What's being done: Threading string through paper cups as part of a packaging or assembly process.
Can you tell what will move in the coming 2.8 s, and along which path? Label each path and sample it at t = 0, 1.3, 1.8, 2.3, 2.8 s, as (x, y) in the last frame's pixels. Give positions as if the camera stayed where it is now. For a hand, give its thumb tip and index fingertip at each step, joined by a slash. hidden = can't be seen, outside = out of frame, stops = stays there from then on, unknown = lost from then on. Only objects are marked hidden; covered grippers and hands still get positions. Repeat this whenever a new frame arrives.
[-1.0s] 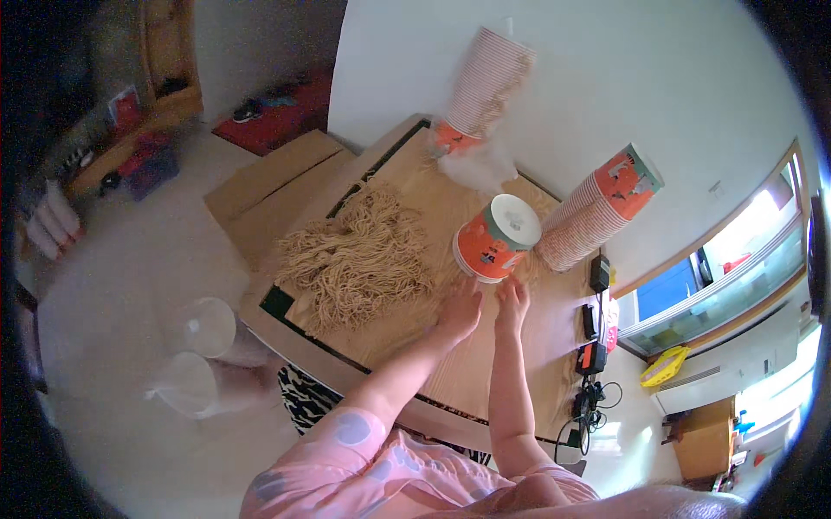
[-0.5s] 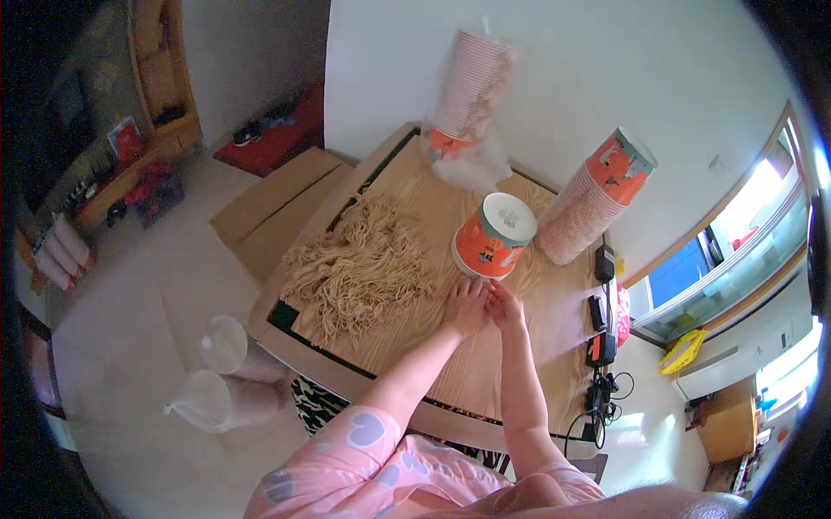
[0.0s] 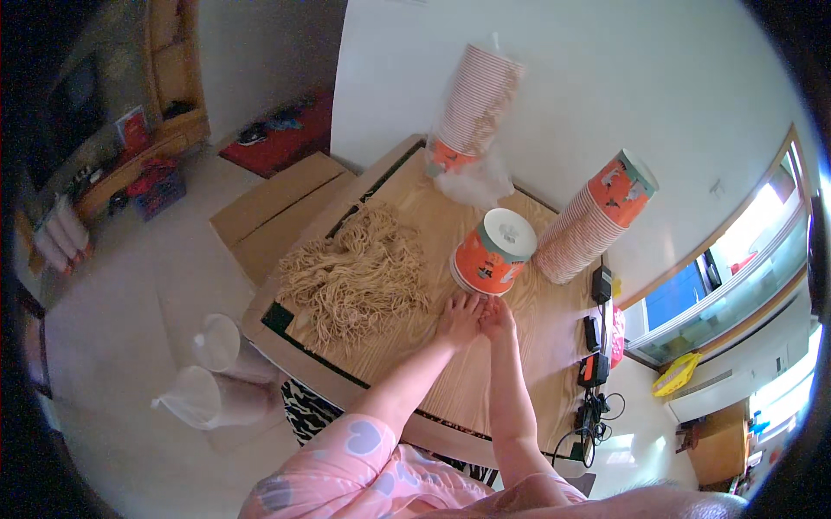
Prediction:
orange and green paper cup: (493, 252) (500, 251) (509, 219) (533, 273) (504, 356)
left hand: (480, 322)/(480, 299) (480, 323)/(484, 305) (479, 321)/(481, 303) (465, 337)/(467, 327) (428, 307)/(427, 303)
right hand: (493, 295)/(487, 291) (513, 294)/(506, 292) (533, 259)/(528, 255) (575, 316)/(574, 310) (530, 392)/(528, 389)

